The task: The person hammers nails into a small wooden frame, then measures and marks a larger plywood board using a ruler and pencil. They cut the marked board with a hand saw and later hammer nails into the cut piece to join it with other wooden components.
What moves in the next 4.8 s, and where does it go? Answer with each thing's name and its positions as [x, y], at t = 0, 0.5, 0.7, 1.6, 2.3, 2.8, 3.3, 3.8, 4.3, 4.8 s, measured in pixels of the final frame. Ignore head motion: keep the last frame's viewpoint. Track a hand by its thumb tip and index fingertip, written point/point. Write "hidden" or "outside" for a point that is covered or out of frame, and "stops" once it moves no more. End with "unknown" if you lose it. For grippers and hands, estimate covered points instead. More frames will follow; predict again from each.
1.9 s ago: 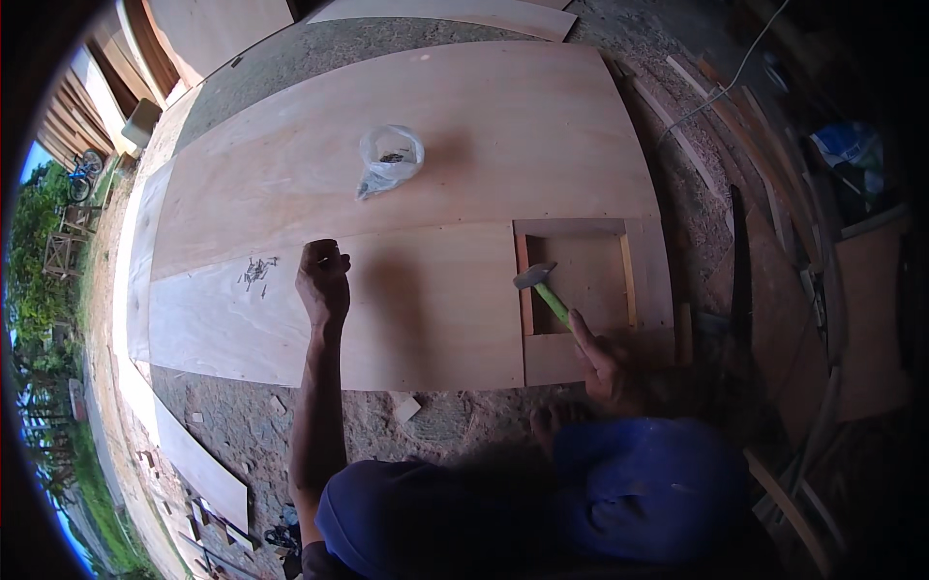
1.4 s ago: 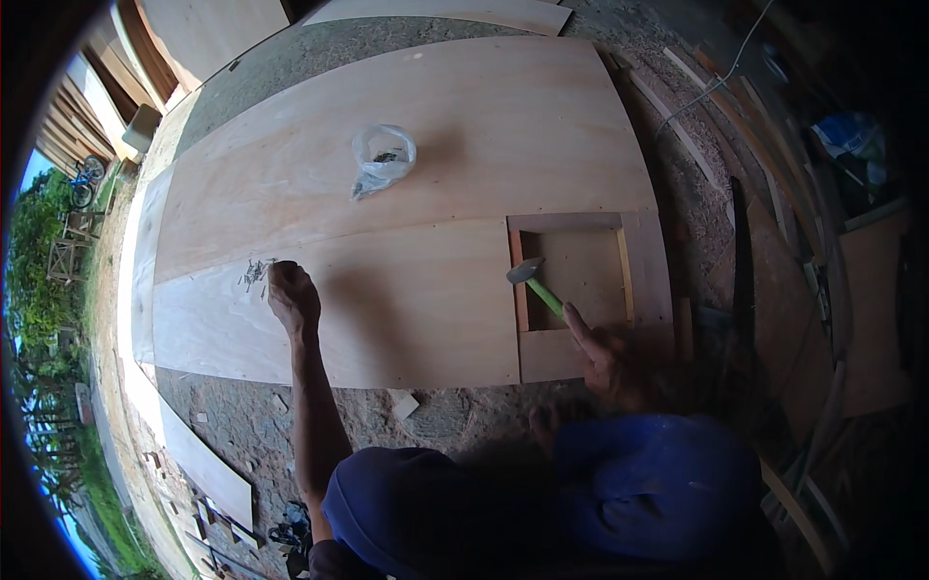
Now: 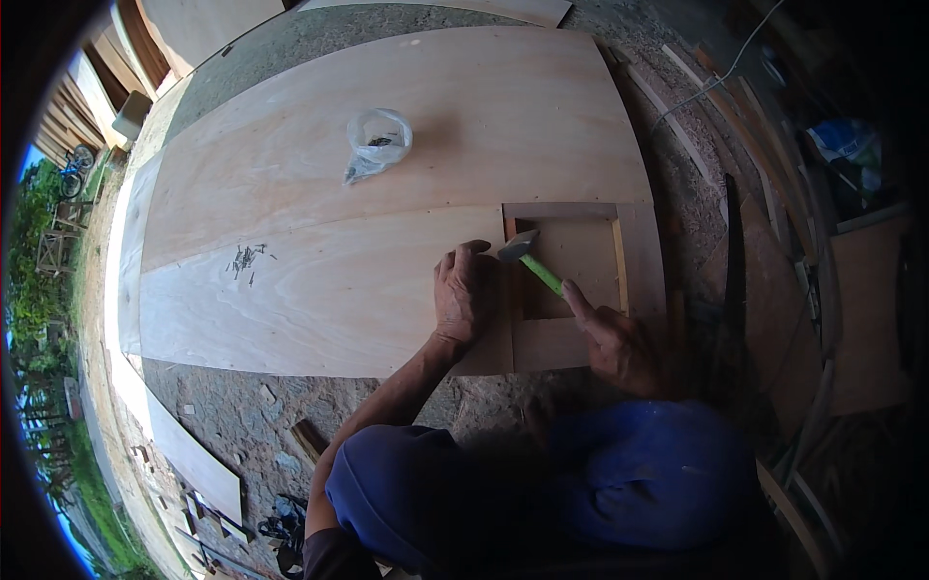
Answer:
green-handled hammer: [539, 270] [544, 266] [532, 280] [525, 298] [547, 252] [565, 153] [567, 128] stops
hand saw: [734, 268] [734, 268] [734, 268] [734, 268] [734, 268] [734, 268] [734, 268] [734, 268] [734, 268] [738, 293]
left hand: [492, 272]/[488, 249] [485, 278]/[480, 248] [490, 277]/[487, 248] [493, 287]/[488, 253] [481, 289]/[478, 249] [336, 293]/[308, 271] [346, 316]/[322, 276] [356, 340]/[351, 294] [358, 368]/[379, 326] [351, 354]/[359, 311]
right hand: [592, 328]/[569, 285] [579, 328]/[573, 280] [579, 336]/[563, 292] [575, 345]/[556, 304] [580, 315]/[575, 264] [580, 190]/[579, 158] [572, 316]/[564, 283] [560, 333]/[561, 304] [619, 360]/[634, 337] [691, 399]/[698, 388]

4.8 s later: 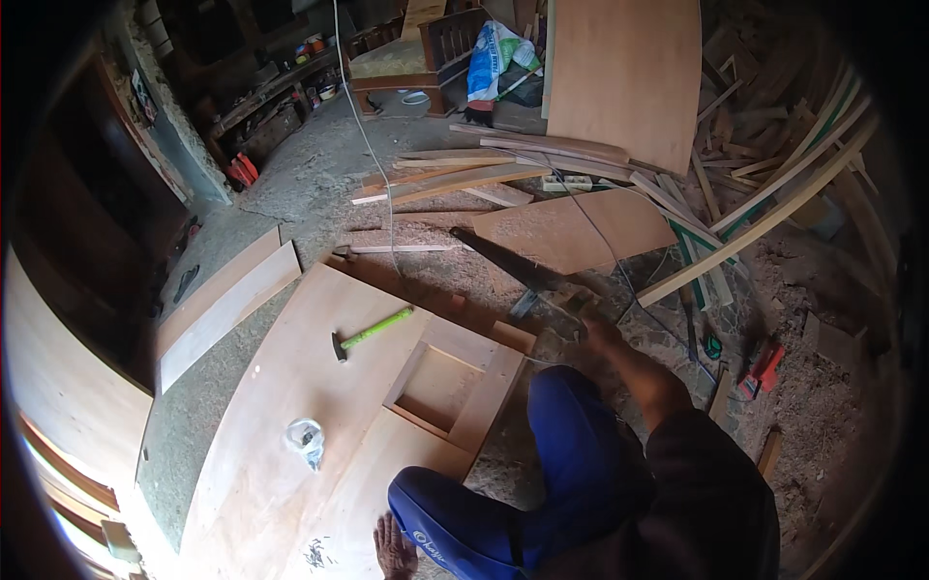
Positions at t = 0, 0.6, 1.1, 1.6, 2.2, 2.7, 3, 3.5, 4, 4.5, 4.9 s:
hand saw: [525, 271] [504, 257] [310, 386] [297, 413] stops
rectangular plywood board: [573, 232] [573, 232] [573, 232] [573, 232] [547, 215] [481, 269] [451, 341] [539, 231] [547, 256] [523, 206] [525, 285]
left hand: [414, 537]/[392, 516] [393, 543]/[363, 543] [411, 518]/[372, 524] [398, 524]/[363, 534] [388, 523]/[361, 522] [392, 517]/[367, 519] [323, 479]/[330, 464] [442, 408]/[435, 398] [465, 349]/[469, 346] [439, 284]/[439, 259] [442, 260]/[433, 220]
right hand: [587, 334]/[585, 324] [553, 317]/[540, 304] [367, 397]/[361, 395] [448, 313]/[452, 290] [507, 243]/[509, 242] [439, 344]/[434, 344] [497, 449]/[479, 441] [630, 295]/[619, 274] [696, 316]/[675, 299] [608, 315]/[604, 268] [570, 266]/[555, 225]

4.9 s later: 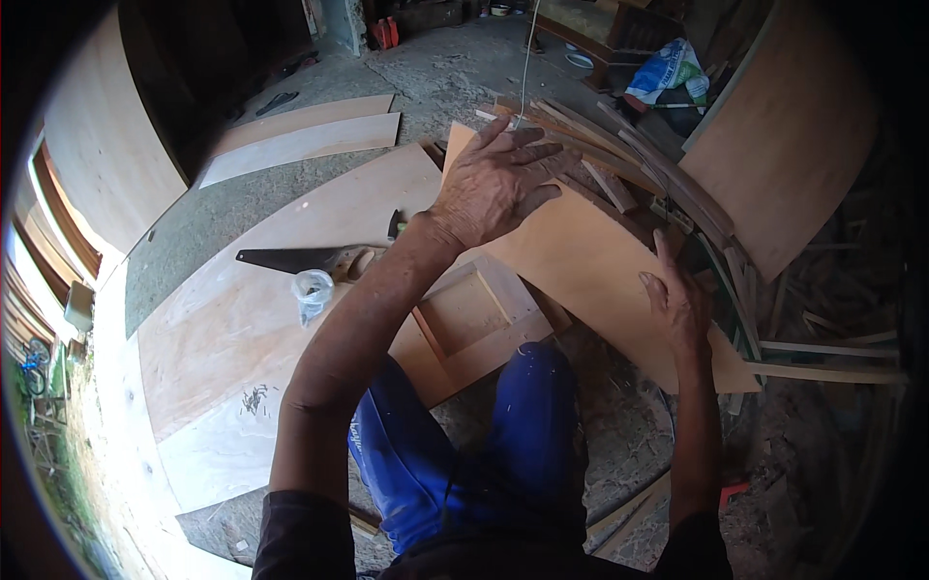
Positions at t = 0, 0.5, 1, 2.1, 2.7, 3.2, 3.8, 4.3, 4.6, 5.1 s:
rectangular plywood board: [595, 268] [537, 353] [530, 357] [509, 359] [495, 353] [498, 352] [490, 349] [503, 349] [501, 353] [509, 362]
left hand: [553, 197]/[566, 158] [449, 324]/[416, 300] [461, 339]/[433, 312] [468, 323]/[440, 293] [465, 317]/[435, 288] [473, 307]/[445, 277] [468, 309]/[441, 279] [478, 303]/[452, 274] [473, 303]/[446, 273] [470, 307]/[442, 276]
right hand: [647, 278]/[657, 235] [602, 346]/[608, 321] [599, 366]/[608, 343] [570, 365]/[574, 339] [508, 291]/[521, 278] [510, 299]/[530, 278] [486, 260]/[497, 241] [524, 273]/[536, 252] [559, 343]/[564, 326] [561, 341]/[562, 332]

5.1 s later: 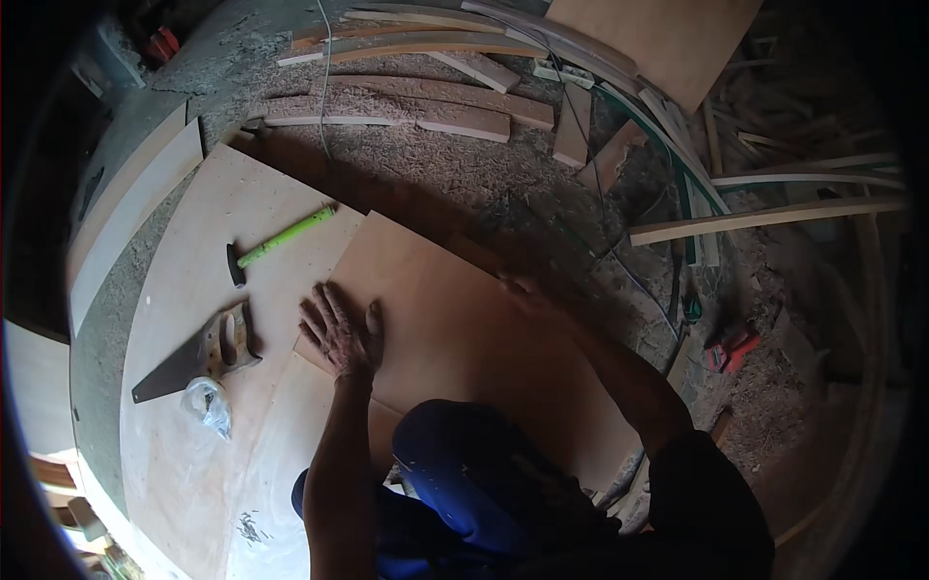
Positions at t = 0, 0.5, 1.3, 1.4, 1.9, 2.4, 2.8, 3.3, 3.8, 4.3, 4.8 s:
rectangular plywood board: [464, 341] [464, 341] [464, 341] [464, 341] [464, 341] [464, 341] [464, 341] [433, 328] [472, 299] [388, 238] [319, 223]
green pencil: hidden hidden [474, 423] [472, 424] [467, 422] [465, 422] [449, 413] [479, 327] [519, 206] [568, 245] [504, 215]
right hand: [503, 285]/[498, 271] [561, 239]/[561, 219] [446, 426]/[450, 420] [446, 429]/[450, 423] [442, 427]/[444, 419] [445, 426]/[444, 417] [455, 415]/[454, 406] [539, 306]/[538, 292] [528, 212]/[522, 185] [559, 248]/[563, 226] [496, 228]/[497, 229]

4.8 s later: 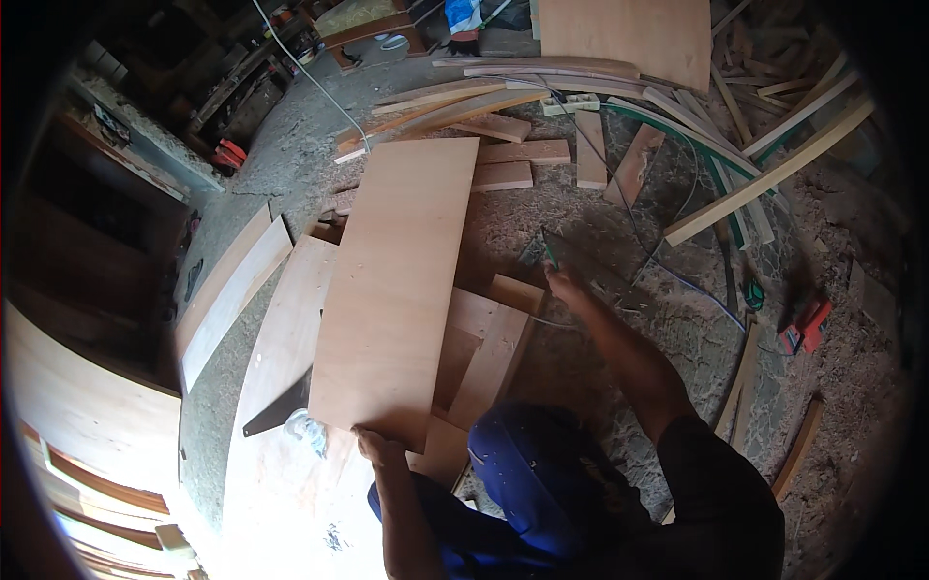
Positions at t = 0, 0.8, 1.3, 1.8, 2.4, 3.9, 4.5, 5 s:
rectangular plywood board: [395, 287] [507, 374] [514, 375] [526, 377] [523, 395] [519, 387] stops
green pencil: [550, 252] [569, 309] [574, 324] [562, 329] [548, 335] [560, 341] [562, 349] [565, 348]
left hand: [348, 425]/[366, 415] [405, 355]/[412, 371] [453, 338]/[435, 309] [468, 319]/[434, 297] stops
right hand: [544, 265]/[548, 266] [565, 307]/[567, 305] [566, 325]/[563, 320] [571, 295]/[569, 289] [543, 335]/[548, 334] [558, 329]/[551, 334] [545, 340]/[541, 336] [547, 337]/[543, 334]

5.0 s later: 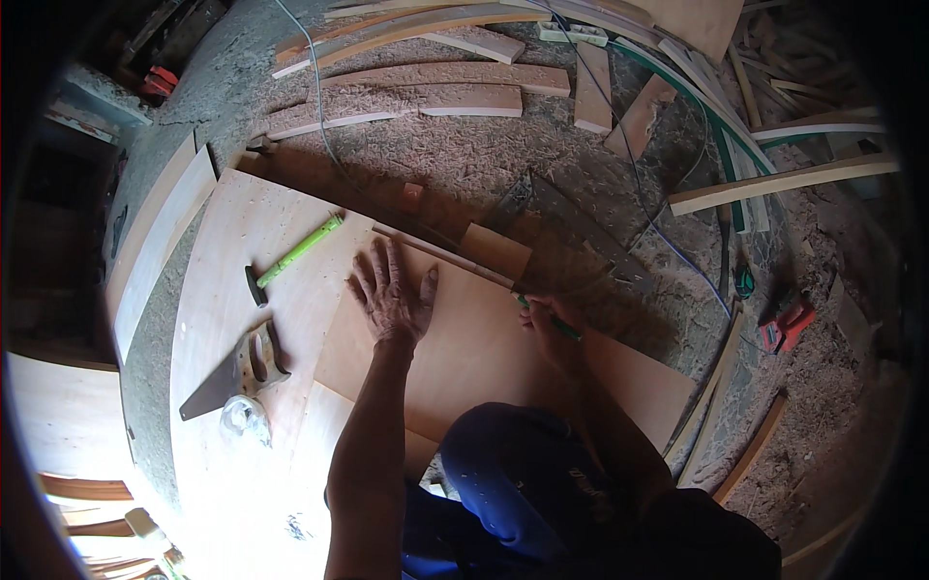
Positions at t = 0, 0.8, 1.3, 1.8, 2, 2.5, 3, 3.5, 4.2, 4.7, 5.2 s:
rectangular plywood board: [496, 362] [507, 302] [269, 268] [347, 386] [352, 392] [350, 383] [231, 374] [266, 364] [258, 374] [266, 376] [255, 381]
green pencil: [553, 319] [521, 245] [517, 184] [532, 145] [539, 129] [631, 293] [525, 399] [544, 424] [556, 398] [586, 403] [568, 400]
metal try square: [569, 213] hidden hidden hidden [525, 167] [388, 271] [322, 545] [340, 533] [345, 526] [352, 544] [352, 536]
right hand: [532, 305]/[526, 298] [497, 212]/[497, 203] [515, 189]/[527, 179] [502, 166]/[523, 146] [523, 138]/[546, 111] [579, 300]/[560, 269] [469, 425]/[473, 413] [486, 455]/[475, 423] [499, 429]/[495, 406] [528, 432]/[506, 397] [510, 433]/[499, 410]

